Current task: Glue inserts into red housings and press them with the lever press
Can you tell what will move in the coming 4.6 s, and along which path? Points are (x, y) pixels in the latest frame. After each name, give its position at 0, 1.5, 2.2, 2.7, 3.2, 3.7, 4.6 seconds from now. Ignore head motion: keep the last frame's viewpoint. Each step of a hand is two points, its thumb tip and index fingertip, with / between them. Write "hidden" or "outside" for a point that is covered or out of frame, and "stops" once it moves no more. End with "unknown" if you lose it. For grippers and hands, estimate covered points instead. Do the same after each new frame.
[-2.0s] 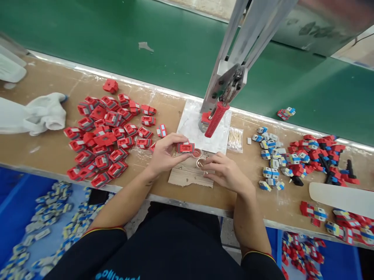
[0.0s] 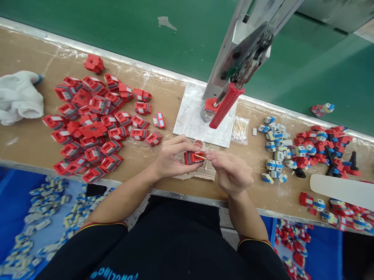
thin glue swab: (203, 156) (207, 158) (221, 157) (215, 157) stops
red plastic housing: (194, 157) (194, 154) (192, 152) (185, 142) (192, 152) (198, 160) (177, 136)
white, blue and yellow insert: hidden hidden hidden hidden (269, 140) (219, 167) (180, 145)
left hand: (204, 160)/(201, 152) (201, 157)/(204, 148) (200, 155)/(200, 146) (195, 150)/(192, 134) (195, 162)/(195, 140) (199, 175)/(204, 148) (188, 153)/(180, 129)
right hand: (213, 161)/(207, 162) (215, 159)/(211, 159) (227, 158)/(223, 158) (265, 142)/(264, 131) (272, 144)/(280, 127) (212, 179)/(222, 153) (213, 154)/(227, 131)

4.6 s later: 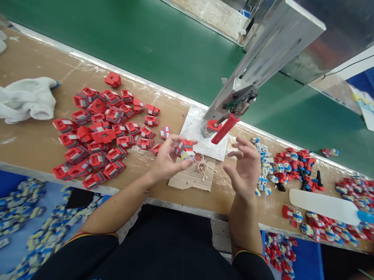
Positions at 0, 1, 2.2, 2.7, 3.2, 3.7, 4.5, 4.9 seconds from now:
red press lever handle: (225, 129) (225, 129) (235, 149) (237, 137) (244, 139) (237, 138) (225, 128) (225, 128)
thin glue swab: (212, 169) (212, 169) (212, 169) (212, 169) (212, 169) (212, 169) (212, 169) (205, 164)
red housing with fitted insert: (213, 126) (227, 125) hidden hidden (283, 137) stops
red plastic housing: (185, 147) (176, 132) hidden (215, 126) stops
white, blue and yellow insert: (187, 155) (178, 136) hidden hidden hidden hidden hidden hidden
red plastic housing: (165, 133) (165, 133) (165, 133) (165, 133) (165, 133) (165, 133) (166, 132) (176, 130)
left hand: (194, 162)/(188, 141) (182, 141)/(177, 122) unknown
right hand: (215, 164)/(227, 146) (221, 125)/(223, 121) (230, 143)/(225, 142) (259, 137)/(261, 125) (259, 153)/(248, 146) (230, 155)/(243, 147) (212, 176)/(216, 173) (203, 169)/(199, 173)

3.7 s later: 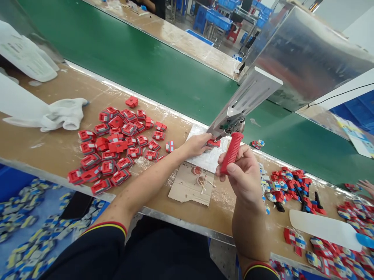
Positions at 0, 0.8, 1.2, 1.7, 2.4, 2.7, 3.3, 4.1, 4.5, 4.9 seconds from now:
red press lever handle: (231, 153) (222, 145) stops
thin glue swab: (210, 183) (210, 183) (205, 178) (217, 174) (214, 174) (209, 175) (200, 174) (202, 174) (209, 179) (215, 177)
red plastic housing: (169, 146) (171, 147) (184, 145) (196, 167) (193, 164) (194, 171) (193, 172) (192, 171) (191, 166) (195, 165)
left hand: (209, 148)/(215, 141) (180, 152)/(183, 140) (180, 138)/(181, 139) (201, 180)/(195, 167) (192, 152)/(193, 158) (205, 185)/(201, 176) (204, 185)/(203, 177) (203, 181)/(202, 175) (200, 176)/(199, 169) (201, 177)/(199, 164)
right hand: (224, 165)/(236, 160) (210, 189)/(214, 186) (202, 182)/(199, 186) (225, 173)/(224, 173) (222, 174)/(222, 175) (215, 174)/(215, 176) (207, 175)/(206, 175) (206, 177)/(203, 174) (212, 177)/(208, 178) (221, 176)/(220, 176)

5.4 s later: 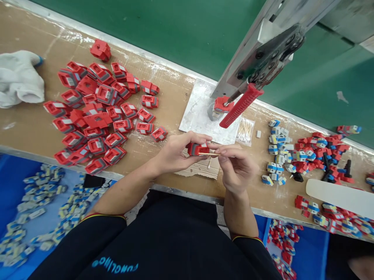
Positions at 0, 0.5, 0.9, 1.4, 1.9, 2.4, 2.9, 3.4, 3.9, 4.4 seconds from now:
thin glue swab: (209, 154) (214, 153) (210, 153) (218, 156) stops
red plastic housing: (199, 149) (197, 147) (194, 143) (193, 134) (194, 134) (196, 137) (204, 141) (210, 142) (203, 140) (198, 157)
white, blue and yellow insert: hidden hidden hidden hidden (271, 137) (278, 132) (223, 156) (213, 154) (219, 155) (207, 162)
left hand: (208, 160)/(205, 146) (208, 158)/(204, 144) (203, 152)/(199, 140) (197, 140)/(197, 126) (199, 142)/(198, 127) (201, 144)/(200, 129) (205, 162)/(210, 135) (213, 168)/(219, 145) (212, 172)/(213, 133) (213, 179)/(214, 158)
right hand: (219, 155)/(217, 157) (221, 155)/(219, 153) (218, 159)/(210, 159) (260, 135)/(257, 129) (265, 136)/(268, 136) (267, 133)/(269, 129) (219, 160)/(226, 153) (211, 158)/(216, 149) (217, 159)/(227, 150) (215, 171)/(201, 173)

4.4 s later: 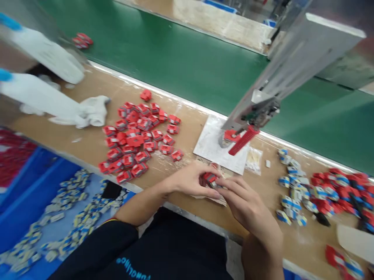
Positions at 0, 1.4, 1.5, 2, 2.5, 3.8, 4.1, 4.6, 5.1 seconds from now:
red press lever handle: (243, 141) (243, 141) (243, 141) (243, 141) (243, 141) (243, 141) (258, 153) (243, 140) (244, 141)
red plastic housing: (231, 136) (231, 136) (231, 136) (231, 136) (272, 131) hidden (309, 151) stops
red plastic housing: (209, 179) (205, 163) (196, 144) (197, 135) (197, 130) (232, 135) stops
white, blue and yellow insert: (217, 184) (204, 173) (192, 152) (193, 144) (198, 137) hidden hidden hidden hidden
left hand: (222, 202)/(224, 182) (206, 182)/(202, 153) (196, 162)/(190, 137) (191, 147)/(188, 130) (198, 142)/(189, 128) (233, 143)/(237, 131) (234, 143)/(237, 131) (232, 143)/(237, 133) (178, 133)/(177, 127)
right hand: (224, 193)/(211, 193) (225, 174)/(231, 164) (230, 170)/(233, 161) (276, 136)/(314, 110) (260, 131)/(264, 127) (270, 164)/(272, 162) (266, 161)/(274, 161) (231, 151)/(247, 164) (223, 191)/(225, 185)

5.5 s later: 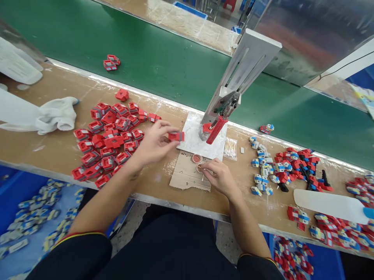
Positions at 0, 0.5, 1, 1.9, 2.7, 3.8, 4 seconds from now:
thin glue swab: (205, 169) (200, 162) (191, 161) (204, 164) (211, 163) (212, 168) (212, 168)
red plastic housing: (176, 136) (185, 162) (182, 162) (183, 159) (183, 159) (201, 165) (198, 166)
left hand: (178, 142)/(178, 132) (196, 164)/(195, 157) (193, 164)/(193, 159) (193, 163)/(191, 155) (192, 164)/(191, 155) (205, 176)/(206, 164) (203, 176)/(205, 164)
right hand: (203, 170)/(199, 172) (211, 162)/(210, 162) (200, 163)/(197, 162) (209, 164)/(205, 164) (212, 164)/(207, 164) (231, 177)/(233, 163) (227, 175)/(227, 160)

